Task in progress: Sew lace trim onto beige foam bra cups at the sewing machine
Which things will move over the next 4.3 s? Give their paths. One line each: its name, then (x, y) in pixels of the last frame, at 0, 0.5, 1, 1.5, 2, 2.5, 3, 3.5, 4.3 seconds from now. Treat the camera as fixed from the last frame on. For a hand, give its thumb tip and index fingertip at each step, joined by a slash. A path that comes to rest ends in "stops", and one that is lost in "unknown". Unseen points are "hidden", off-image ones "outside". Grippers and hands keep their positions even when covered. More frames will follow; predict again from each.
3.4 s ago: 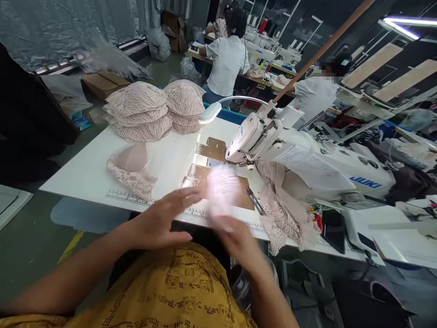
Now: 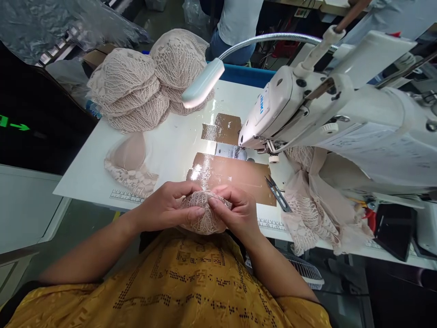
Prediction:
beige foam bra cup with lace: (203, 212) (207, 215) (216, 213) (199, 135) (212, 165) (212, 159) (212, 156) (213, 153) (181, 165)
left hand: (202, 212)/(206, 202) (212, 198)/(208, 202) (224, 198)/(220, 202) (207, 143)/(199, 153) (238, 173)/(232, 178) (235, 162)/(237, 160) (236, 161)/(238, 158) (232, 158)/(236, 150) (118, 148)/(119, 151)
right hand: (210, 201)/(213, 206) (218, 195)/(217, 191) (223, 192)/(226, 198) (258, 178)/(252, 175) (242, 176)/(233, 175) (244, 169)/(235, 160) stops

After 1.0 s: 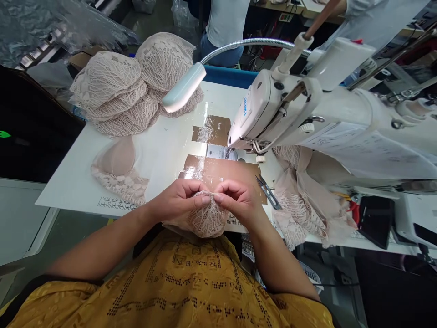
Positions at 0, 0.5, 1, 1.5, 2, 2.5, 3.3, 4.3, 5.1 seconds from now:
beige foam bra cup with lace: (206, 215) (186, 138) (203, 167) (203, 161) (203, 157) (204, 155) (171, 168) (121, 177) (119, 180)
beige foam bra cup with lace: (120, 169) (120, 169) (120, 169) (120, 169) (120, 169) (120, 169) (120, 169) (373, 269) (201, 221)
left hand: (213, 200)/(209, 204) (195, 145)/(187, 155) (228, 173)/(223, 179) (226, 163)/(228, 161) (226, 161)/(228, 159) (222, 159)/(227, 150) (104, 153)/(106, 157) (147, 191)/(143, 171) (136, 274)/(189, 204)
right hand: (212, 194)/(215, 199) (247, 177)/(242, 175) (232, 176)/(224, 176) (235, 169)/(226, 160) (234, 168)/(225, 162) (235, 170)/(225, 162) (231, 170)/(224, 163) (282, 216)/(271, 199) (190, 219)/(188, 216)

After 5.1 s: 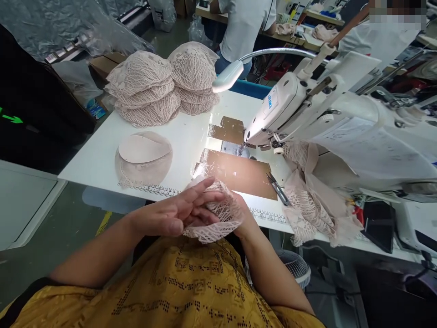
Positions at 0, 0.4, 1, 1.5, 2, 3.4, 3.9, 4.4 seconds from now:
beige foam bra cup with lace: (213, 211) (206, 211) (204, 192) (209, 201) (208, 203) (206, 195) (196, 204) (204, 201)
left hand: (181, 224)/(216, 181) (194, 212)/(204, 207) (190, 198)/(191, 201) (193, 204)/(197, 206) (187, 196)/(189, 197) unknown
right hand: (211, 200)/(207, 199) (214, 201)/(213, 201) (246, 192)/(244, 173) (228, 181)/(223, 186) (234, 182)/(233, 189) (230, 184)/(230, 192) (209, 205)/(210, 210) (214, 185)/(219, 193)

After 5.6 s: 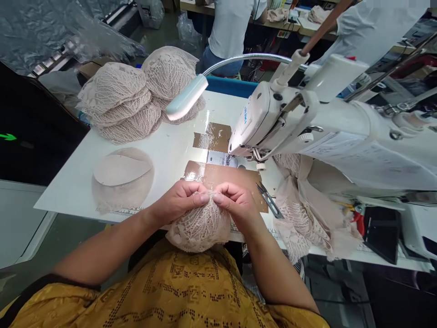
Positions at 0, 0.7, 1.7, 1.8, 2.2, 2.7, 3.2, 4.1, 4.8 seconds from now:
beige foam bra cup with lace: (199, 223) (202, 170) (202, 161) (202, 160) (204, 158) (198, 161) (204, 196) (206, 196) (207, 193)
left hand: (210, 195)/(202, 203) (223, 179)/(219, 185) (224, 169)/(228, 166) (224, 169)/(228, 166) (222, 167)/(227, 161) (206, 172)/(215, 171) (215, 170)/(221, 165) (219, 177)/(222, 175) (222, 178)/(228, 168)
right hand: (214, 196)/(215, 198) (238, 180)/(227, 177) (235, 178)/(225, 169) (235, 179)/(224, 169) (235, 179)/(225, 169) (236, 179)/(224, 171) (231, 183)/(221, 180) (231, 183)/(223, 184) (235, 178)/(226, 171)

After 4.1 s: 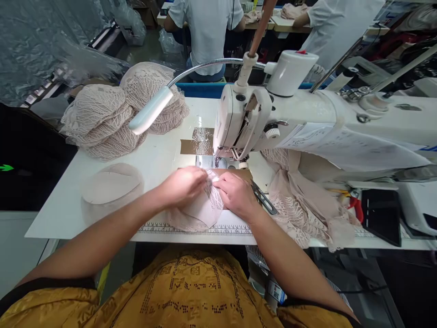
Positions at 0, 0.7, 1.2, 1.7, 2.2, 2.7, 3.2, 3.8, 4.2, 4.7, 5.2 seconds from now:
beige foam bra cup with lace: (196, 202) (198, 199) (194, 188) (186, 184) (186, 182) (186, 183) (186, 181) (187, 181) (188, 169) (187, 161) (187, 157)
left hand: (205, 182)/(209, 179) (210, 182)/(216, 171) (202, 176)/(212, 171) (203, 184)/(201, 188) (203, 193)/(211, 194) (203, 192)/(212, 192) (203, 191)/(216, 184) (201, 188)/(214, 179) (201, 176)/(215, 168) (202, 174)/(216, 172) (203, 167)/(215, 164)
right hand: (220, 185)/(214, 187) (224, 180)/(216, 174) (227, 178)/(217, 172) (228, 185)/(218, 182) (224, 205)/(211, 198) (225, 203)/(212, 197) (225, 195)/(215, 191) (224, 192)/(216, 191) (224, 182)/(215, 181) (224, 180)/(215, 174) (224, 176)/(214, 170)

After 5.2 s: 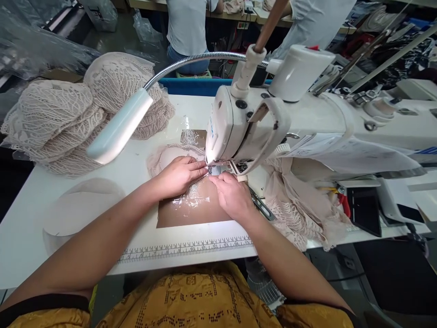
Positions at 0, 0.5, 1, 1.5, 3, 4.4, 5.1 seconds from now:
beige foam bra cup with lace: (177, 165) (181, 175) (187, 197) (185, 195) (184, 172) stops
left hand: (195, 176)/(209, 170) (195, 179)/(198, 170) (197, 190)/(200, 185) (204, 192)/(210, 178) (202, 182)/(209, 175) (201, 190)/(206, 185) (204, 193)/(202, 187)

